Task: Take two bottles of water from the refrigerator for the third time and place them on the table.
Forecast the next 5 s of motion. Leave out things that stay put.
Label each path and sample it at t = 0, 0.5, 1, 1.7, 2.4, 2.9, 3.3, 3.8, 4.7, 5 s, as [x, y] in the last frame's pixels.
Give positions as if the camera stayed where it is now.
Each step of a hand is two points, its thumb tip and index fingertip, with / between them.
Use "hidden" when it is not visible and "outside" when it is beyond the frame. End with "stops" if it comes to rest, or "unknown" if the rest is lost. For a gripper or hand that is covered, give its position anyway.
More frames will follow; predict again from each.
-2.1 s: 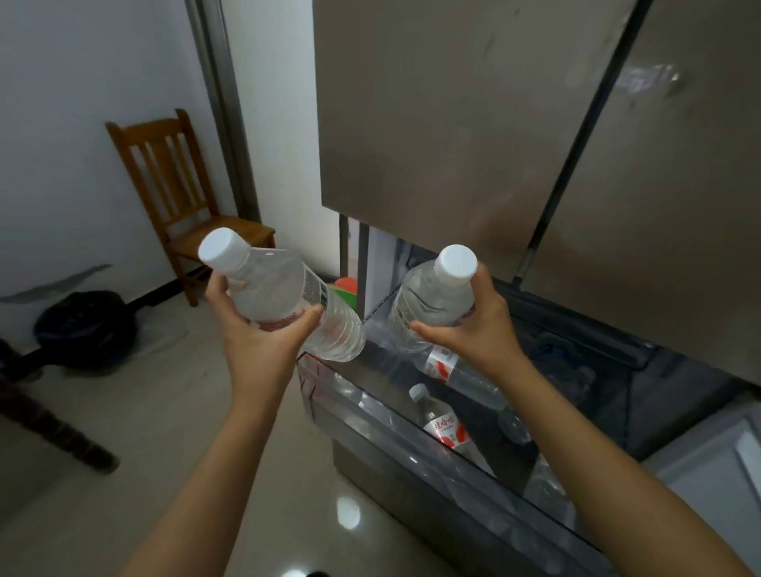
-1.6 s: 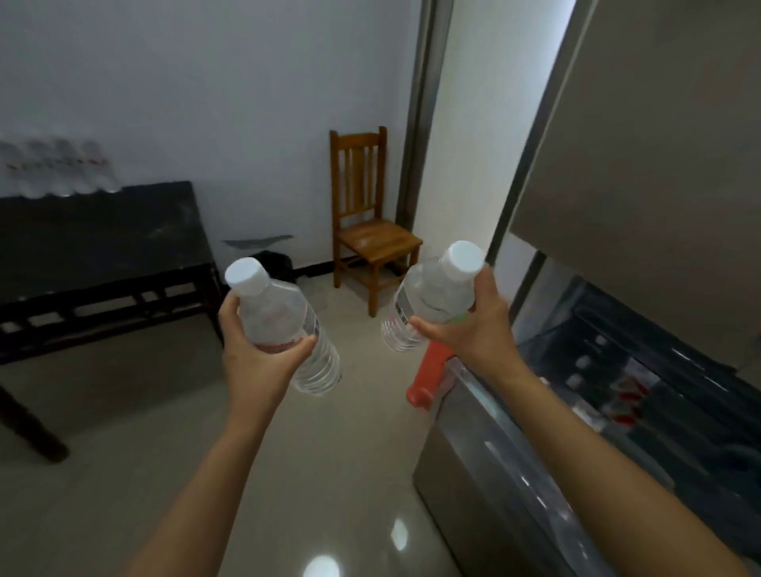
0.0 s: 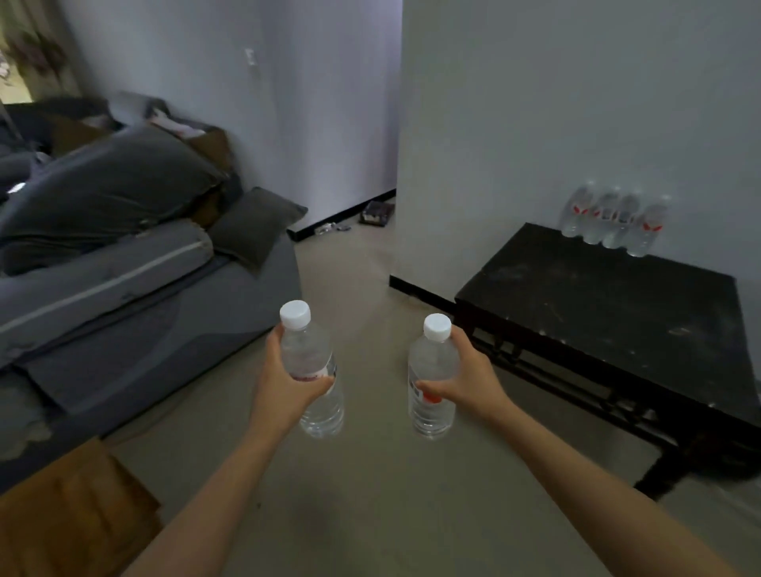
clear water bottle with red and white label: [312, 372] [293, 313] [273, 247] [352, 200] [411, 186] [456, 189] [499, 196] [539, 208] [573, 217] [576, 218]
clear water bottle with red and white label: [433, 378] [388, 312] [348, 246] [410, 208] [456, 197] [500, 202] [544, 212] [576, 224] [595, 218] [596, 216]
left hand: [333, 380]/[295, 323] [309, 315]/[280, 273] [284, 246]/[266, 212] [360, 202]/[349, 174] [416, 185]/[413, 166] [460, 188]/[460, 173] [505, 196]/[504, 179] [545, 205]/[542, 194] [576, 217]/[576, 203] [577, 220]/[577, 204]
right hand: [416, 382]/[429, 327] [371, 308]/[383, 268] [334, 239]/[348, 209] [398, 198]/[412, 183] [448, 187]/[463, 177] [493, 192]/[515, 185] [535, 206]/[560, 196] [567, 217]/[593, 208] [588, 213]/[606, 204] [589, 213]/[604, 201]

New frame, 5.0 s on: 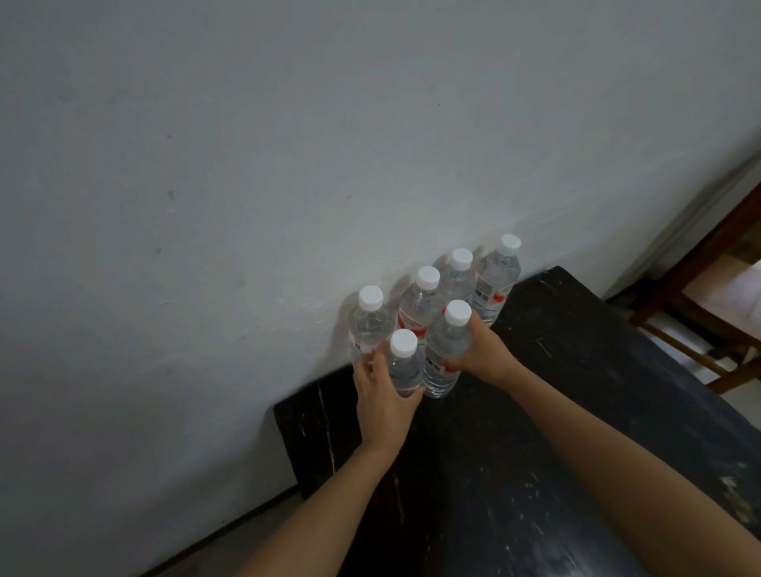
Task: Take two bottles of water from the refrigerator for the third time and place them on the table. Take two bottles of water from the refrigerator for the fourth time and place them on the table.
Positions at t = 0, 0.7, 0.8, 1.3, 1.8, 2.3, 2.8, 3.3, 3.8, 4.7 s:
left hand: [426, 388]/[382, 341] [372, 473]/[338, 429] [349, 484]/[316, 440] [279, 501]/[256, 443] [211, 490]/[223, 435] outside unknown
right hand: [434, 357]/[440, 313] [480, 454]/[498, 395] [484, 477]/[498, 417] [475, 567]/[489, 498] outside unknown

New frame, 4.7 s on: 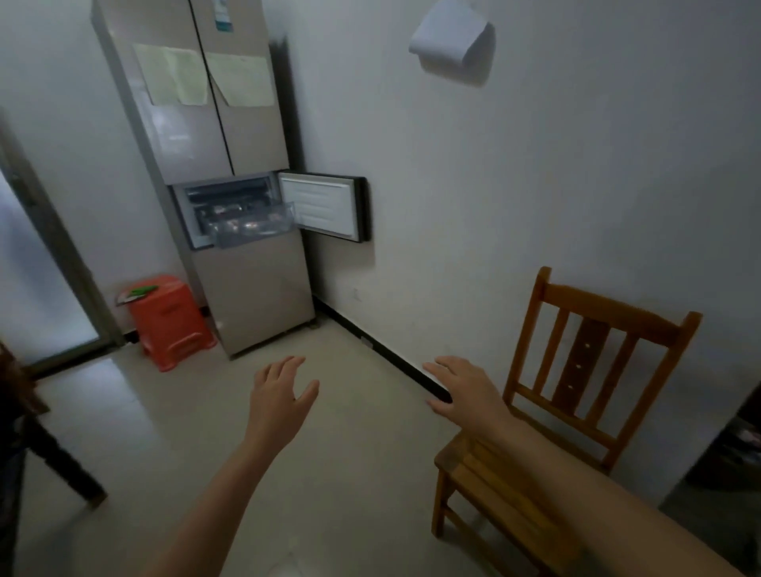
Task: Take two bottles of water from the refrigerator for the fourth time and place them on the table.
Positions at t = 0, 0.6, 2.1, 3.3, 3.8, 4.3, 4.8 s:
left hand: [312, 379]/[299, 355] [266, 283]/[254, 271] [244, 226]/[236, 222] [237, 210]/[233, 208] [230, 211]/[227, 213] [233, 211]/[231, 217] [244, 215]/[243, 225]
right hand: [423, 393]/[421, 356] [348, 279]/[343, 259] [291, 219]/[286, 211] [259, 208]/[256, 204] [252, 205]/[254, 204] [246, 206]/[253, 207] [261, 210]/[263, 207]

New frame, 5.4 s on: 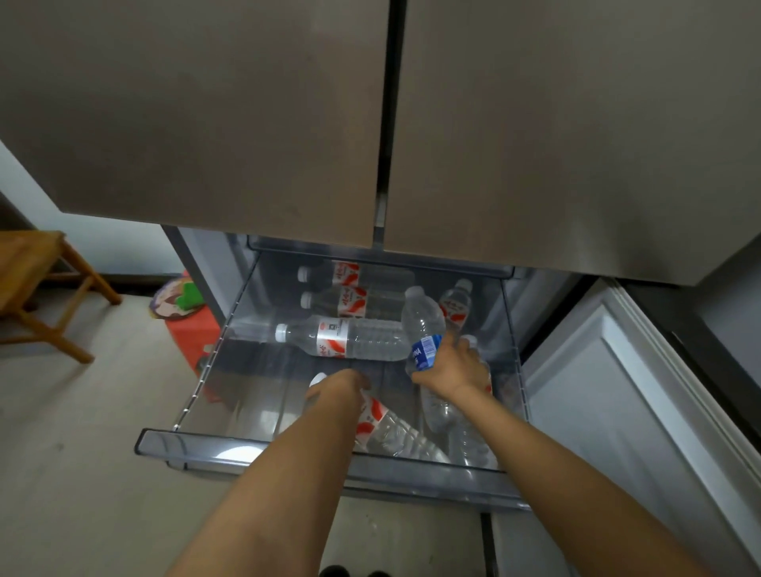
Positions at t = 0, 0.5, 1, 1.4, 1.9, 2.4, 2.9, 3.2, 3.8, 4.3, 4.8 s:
clear water bottle with red and white label: [380, 425] [379, 417] [364, 380] [326, 364] [48, 324] outside outside hidden hidden hidden hidden
clear water bottle with blue label: [428, 353] [441, 363] [450, 371] [451, 348] [280, 270] outside outside outside hidden hidden hidden
left hand: [376, 388]/[359, 399] [378, 376]/[338, 377] [383, 365]/[339, 320] [350, 365]/[314, 295] [85, 286]/outside unknown
right hand: [412, 374]/[450, 325] [417, 344]/[458, 301] [426, 364]/[473, 300] [419, 358]/[461, 270] [219, 314]/[232, 142] outside outside unknown

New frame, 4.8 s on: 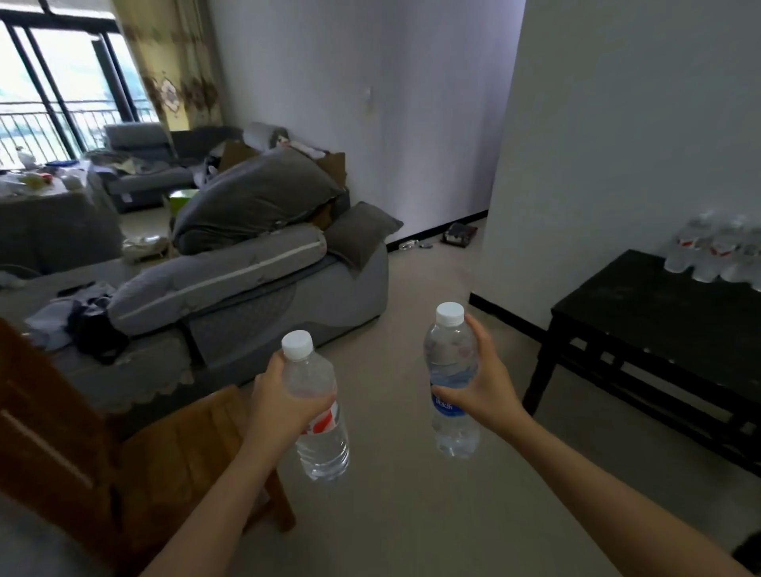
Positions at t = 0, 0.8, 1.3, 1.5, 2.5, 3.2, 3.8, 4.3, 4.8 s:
clear water bottle with red and white label: [315, 408] [359, 252] [396, 247] [414, 235] [467, 204] [568, 212] [641, 246] [737, 263] outside
clear water bottle with blue label: [453, 382] [437, 254] [458, 247] [475, 235] [509, 204] [606, 229] [674, 261] [752, 274] outside
left hand: [337, 386]/[309, 356] [369, 232]/[359, 217] [403, 229]/[397, 214] [422, 217]/[415, 205] [472, 192]/[468, 184] [573, 197]/[574, 189] [646, 232]/[655, 222] [734, 248]/[760, 231] outside
right hand: [429, 388]/[460, 315] [422, 253]/[447, 210] [445, 244]/[469, 208] [462, 232]/[486, 199] [500, 202]/[521, 178] [595, 221]/[634, 207] [666, 253]/[701, 244] [743, 267]/outside outside

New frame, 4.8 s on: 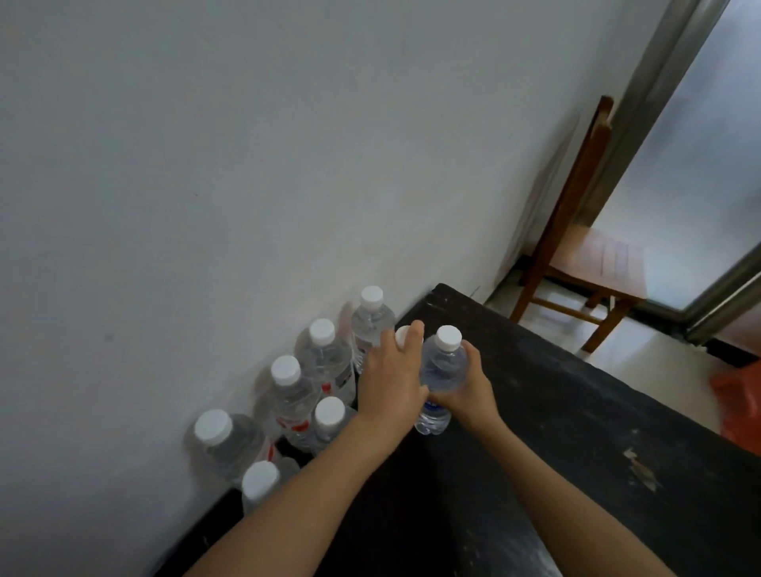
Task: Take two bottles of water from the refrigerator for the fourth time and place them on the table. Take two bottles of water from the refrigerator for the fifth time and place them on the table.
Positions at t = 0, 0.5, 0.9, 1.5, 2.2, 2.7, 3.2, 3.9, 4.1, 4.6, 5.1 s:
clear water bottle with red and white label: [402, 369] [377, 408] [373, 406] [368, 388] [368, 388] [368, 388] [368, 388] hidden hidden hidden hidden
clear water bottle with blue label: [440, 381] [413, 368] [410, 368] [407, 360] [407, 360] [407, 360] [407, 360] hidden hidden hidden hidden
left hand: [422, 375]/[417, 317] [380, 381]/[385, 337] [373, 372]/[378, 360] [441, 502]/[446, 454] outside outside unknown
right hand: [416, 391]/[452, 339] [396, 379]/[422, 328] [401, 385]/[424, 333] [508, 499]/[526, 434] outside outside unknown

